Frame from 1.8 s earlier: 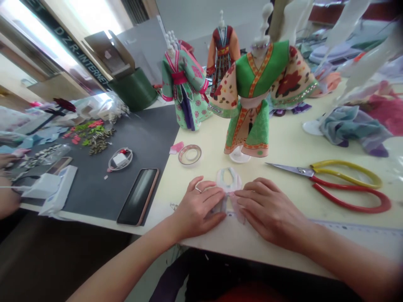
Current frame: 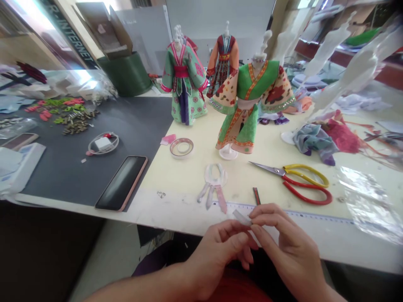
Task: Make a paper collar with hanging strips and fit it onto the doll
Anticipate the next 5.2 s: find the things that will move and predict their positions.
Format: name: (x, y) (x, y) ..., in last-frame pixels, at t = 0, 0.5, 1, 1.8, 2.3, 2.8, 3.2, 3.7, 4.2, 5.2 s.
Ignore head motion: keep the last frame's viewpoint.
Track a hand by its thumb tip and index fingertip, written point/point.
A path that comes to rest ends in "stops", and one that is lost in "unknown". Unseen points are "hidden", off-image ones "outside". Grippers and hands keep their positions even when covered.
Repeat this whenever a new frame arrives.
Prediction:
pointed paper strip, dark patterned with pale back: (245, 223) (239, 239) (247, 258) (242, 253) (255, 255) (247, 250) (254, 263) (246, 259) (245, 206) (215, 177)
left hand: (255, 237)/(257, 237) (248, 238)/(243, 251) (251, 257)/(240, 257) (254, 259)/(240, 263) (244, 261)/(236, 239) (241, 262)/(241, 269) (240, 267)/(244, 278) (241, 262)/(244, 268) (223, 226)/(225, 214) (233, 221)/(224, 193)
right hand: (260, 223)/(256, 231) (268, 255)/(250, 253) (265, 266)/(256, 271) (252, 272)/(246, 258) (258, 254)/(255, 263) (258, 270)/(245, 245) (255, 266)/(253, 271) (252, 260)/(254, 270) (246, 205)/(244, 209) (228, 184)/(225, 185)

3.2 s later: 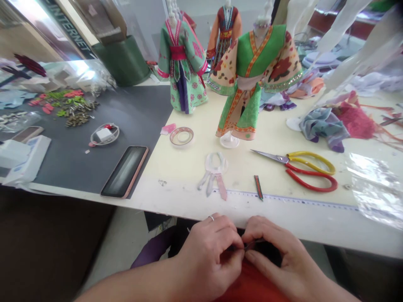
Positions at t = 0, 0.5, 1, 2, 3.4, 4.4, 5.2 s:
pointed paper strip, dark patterned with pale back: (249, 244) (244, 242) (247, 193) (224, 171) stops
left hand: (238, 249)/(241, 258) (238, 244)/(241, 249) (221, 211)/(223, 200) (232, 207)/(223, 180) (230, 204)/(223, 178) (228, 202)/(222, 179) (227, 202)/(223, 179)
right hand: (252, 247)/(250, 252) (249, 242)/(251, 251) (245, 192)/(244, 195) (227, 172)/(225, 172) (230, 176)/(222, 176) stops

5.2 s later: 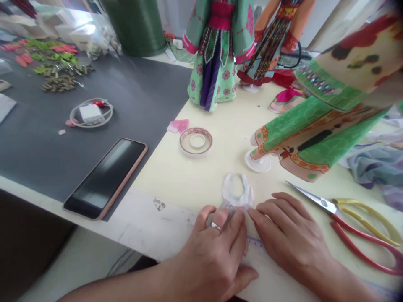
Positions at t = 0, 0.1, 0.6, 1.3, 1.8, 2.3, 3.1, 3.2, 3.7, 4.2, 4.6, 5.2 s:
pointed paper strip, dark patterned with pale back: (249, 211) (249, 211) (249, 211) (249, 212) (249, 212) (248, 212) (249, 212) (248, 212) (249, 211) (262, 216) (251, 213) (249, 213)
right hand: (259, 219)/(249, 216) (259, 219)/(249, 216) (258, 218)/(249, 215) (258, 218)/(250, 216) (260, 217)/(249, 219) (258, 217)/(250, 220) (259, 217)/(250, 222) (259, 216)/(250, 221) (259, 215)/(251, 218) (259, 209)/(256, 209) (257, 214)/(253, 219) (257, 218)/(252, 223)

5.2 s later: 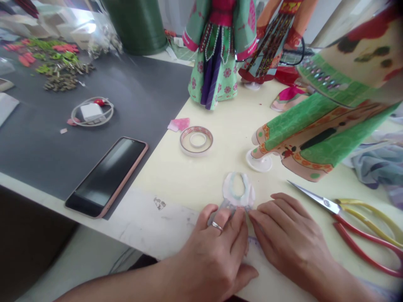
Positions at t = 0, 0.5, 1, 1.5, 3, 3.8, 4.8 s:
pointed paper strip, dark patterned with pale back: (249, 212) (249, 212) (249, 214) (250, 217) (254, 220) (258, 229) (258, 229)
pointed paper strip, dark patterned with pale back: hidden hidden hidden hidden hidden (311, 255) (322, 282)
left hand: (258, 269)/(252, 224) (257, 266)/(252, 223) (258, 268)/(252, 224) (259, 267)/(255, 224) (264, 275)/(250, 230) (239, 231)/(242, 217) outside
right hand: (258, 217)/(253, 223) (258, 216)/(253, 223) (258, 217)/(255, 226) (258, 218)/(254, 227) (266, 234)/(258, 238) (315, 275)/(305, 262) (333, 291)/(327, 292)

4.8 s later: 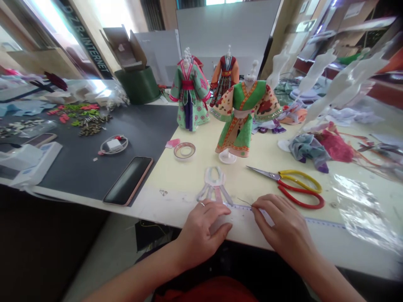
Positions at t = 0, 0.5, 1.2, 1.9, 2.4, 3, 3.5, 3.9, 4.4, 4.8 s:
pointed paper strip, dark patterned with pale back: (252, 206) (232, 223) (224, 224) (225, 228) (243, 220) (237, 206) (233, 212) (232, 214) (236, 213) (238, 183)
left hand: (228, 224)/(232, 214) (235, 228)/(228, 203) (232, 221)/(220, 201) (227, 226)/(221, 204) (221, 221)/(223, 208) (227, 212)/(224, 205) (223, 215)/(223, 216) (224, 217)/(224, 218) (226, 216)/(225, 216) (226, 211)/(228, 198)
right hand: (256, 207)/(255, 210) (242, 230)/(242, 238) (229, 232)/(222, 222) (231, 233)/(226, 232) (237, 219)/(238, 225) (231, 207)/(233, 214) (226, 211)/(228, 218) (227, 216)/(225, 216) (230, 212)/(228, 216) (234, 181)/(232, 184)

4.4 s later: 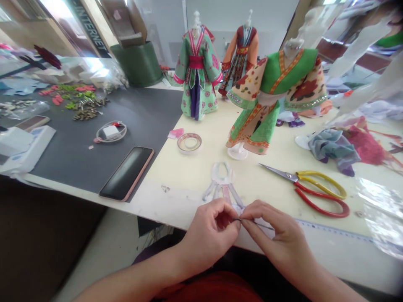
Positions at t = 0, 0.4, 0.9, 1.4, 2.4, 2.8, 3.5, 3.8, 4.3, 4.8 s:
pointed paper strip, dark patterned with pale back: (252, 221) (252, 184) (237, 178) (235, 179) (234, 176) (233, 180) stops
left hand: (239, 224)/(238, 224) (240, 217)/(241, 202) (242, 216)/(242, 197) (244, 217)/(241, 195) (242, 215)/(239, 195) stops
right hand: (245, 220)/(242, 225) (248, 181)/(245, 185) (243, 179)/(239, 181) (242, 181)/(237, 181) (242, 176)/(236, 175) (240, 181)/(234, 180) (241, 184)/(235, 185) stops

